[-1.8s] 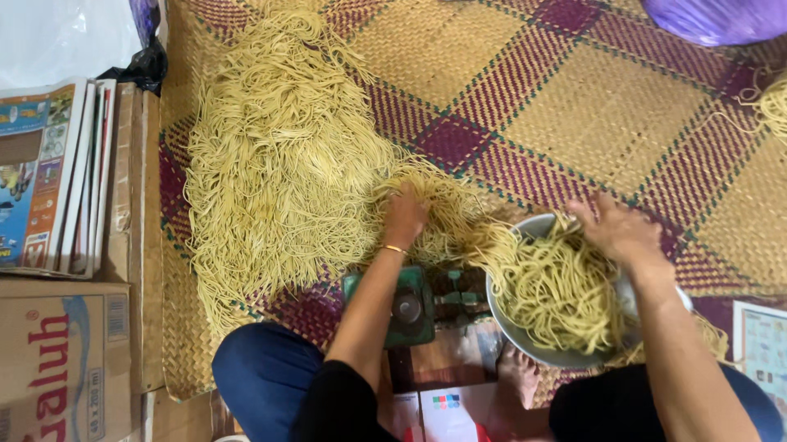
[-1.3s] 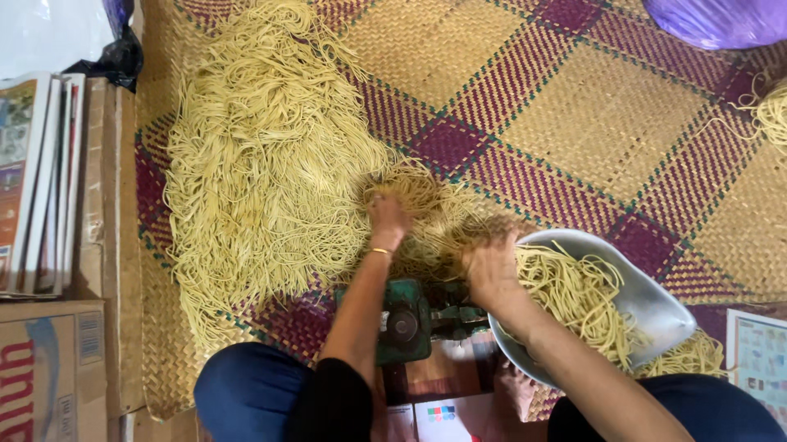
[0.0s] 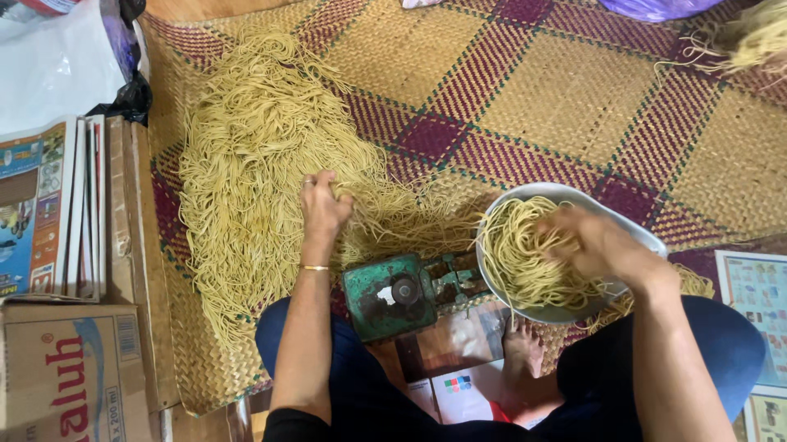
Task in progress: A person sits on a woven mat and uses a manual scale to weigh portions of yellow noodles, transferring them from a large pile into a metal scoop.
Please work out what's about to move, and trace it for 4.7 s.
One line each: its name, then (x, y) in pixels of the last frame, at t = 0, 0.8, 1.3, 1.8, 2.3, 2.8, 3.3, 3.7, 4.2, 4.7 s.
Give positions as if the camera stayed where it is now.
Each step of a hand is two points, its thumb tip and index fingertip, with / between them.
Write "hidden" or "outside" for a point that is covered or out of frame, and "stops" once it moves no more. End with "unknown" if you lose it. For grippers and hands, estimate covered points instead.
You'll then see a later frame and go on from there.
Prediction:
handful of yellow noodles: hidden hidden hidden (330, 220) (353, 202) (365, 208) (387, 208) (402, 205) (487, 182) (713, 124)
left hand: (343, 204)/(339, 186) (349, 210)/(347, 186) (318, 223)/(308, 209) (315, 220)/(305, 210) (351, 201)/(348, 187) (366, 206)/(364, 189) (382, 198)/(381, 187) (380, 210)/(378, 194) (332, 225)/(326, 222) (328, 235)/(328, 234)
right hand: (550, 260)/(527, 231) (560, 217)/(536, 200) unknown

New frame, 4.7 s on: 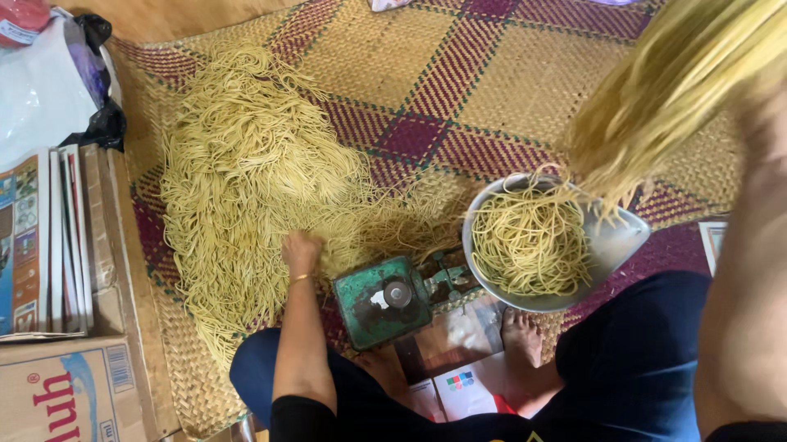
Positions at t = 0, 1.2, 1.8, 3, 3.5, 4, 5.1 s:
handful of yellow noodles: (664, 98) (539, 236) (539, 236) hidden hidden hidden hidden
handful of yellow noodles: hidden (328, 234) (378, 221) (656, 131) (532, 234) (540, 238) (540, 238)
handful of yellow noodles: hidden hidden hidden (317, 233) (323, 249) (346, 225) (377, 213)
left hand: (315, 244)/(314, 243) (326, 220)/(309, 205) (380, 216)/(358, 191) (272, 216)/(273, 205) (280, 229)/(296, 241) (335, 215)/(327, 226) (376, 216)/(371, 218)
right hand: (719, 36)/(709, 15) (428, 229)/(458, 223) (381, 216)/(383, 203) (726, 90)/(744, 67) (588, 241)/(578, 221) (418, 217)/(412, 207) (389, 189)/(389, 187)

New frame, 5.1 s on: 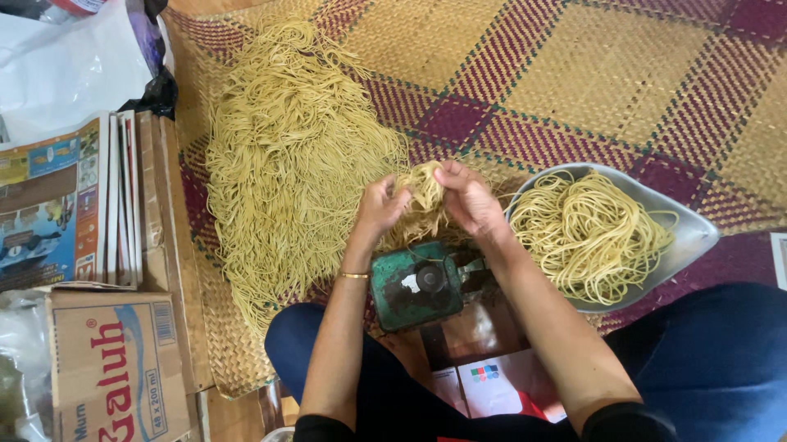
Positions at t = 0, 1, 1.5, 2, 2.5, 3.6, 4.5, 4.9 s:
handful of yellow noodles: (421, 194) (530, 218) (587, 231) (579, 227) hidden hidden hidden hidden
thin bunch of yellow noodles: hidden hidden hidden hidden (633, 230) (621, 179) (425, 159) (342, 214)
left hand: (420, 197)/(415, 199) (319, 174)/(317, 177) (356, 189)/(352, 189) (416, 208)/(412, 183) (628, 217)/(626, 221) (628, 170)/(614, 184) (264, 103)/(281, 95) (306, 177)/(314, 175)

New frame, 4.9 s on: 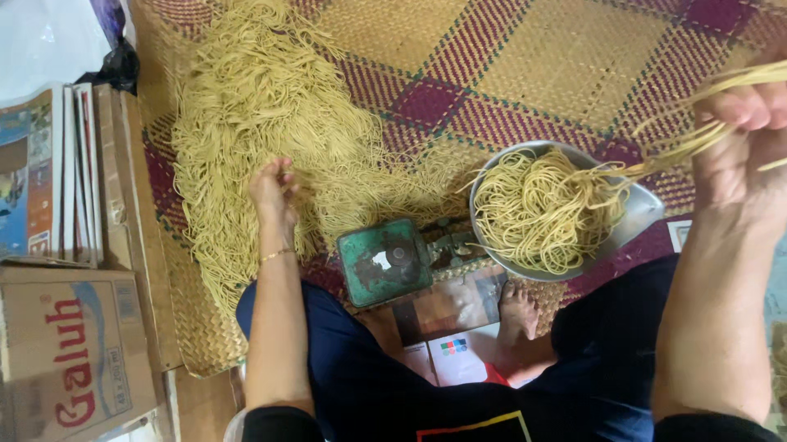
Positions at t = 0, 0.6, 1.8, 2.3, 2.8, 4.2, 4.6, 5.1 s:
thin bunch of yellow noodles: (314, 196) (370, 181) hidden (562, 201) (547, 210) hidden hidden hidden
few yellow noodle strands: hidden hidden hidden (350, 173) (397, 187) (361, 173) (434, 171) (485, 124)
left hand: (276, 159)/(285, 157) (375, 162)/(368, 157) (318, 169)/(317, 176) (344, 166)/(345, 157) (395, 174)/(394, 171) (348, 157)/(354, 152) (424, 163)/(427, 158) (438, 197)/(446, 192)
right hand: outside (461, 174)/(459, 155) unknown

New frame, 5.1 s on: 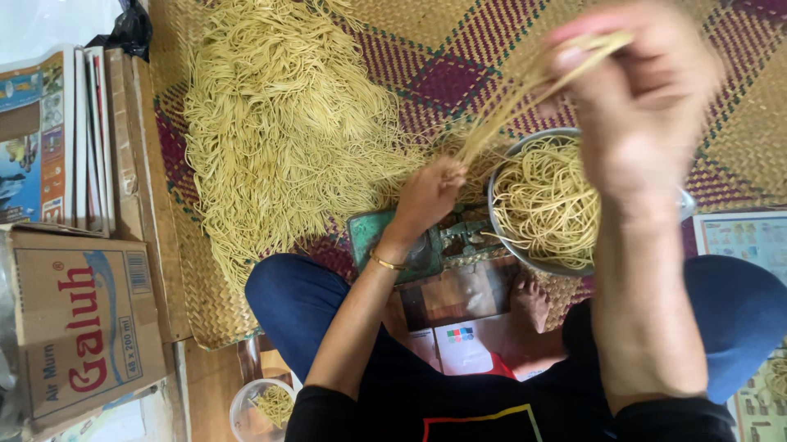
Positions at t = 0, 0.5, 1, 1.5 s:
left hand: (458, 179)/(466, 174) (350, 166)/(357, 169) (317, 143)/(320, 144) (317, 147)/(319, 142)

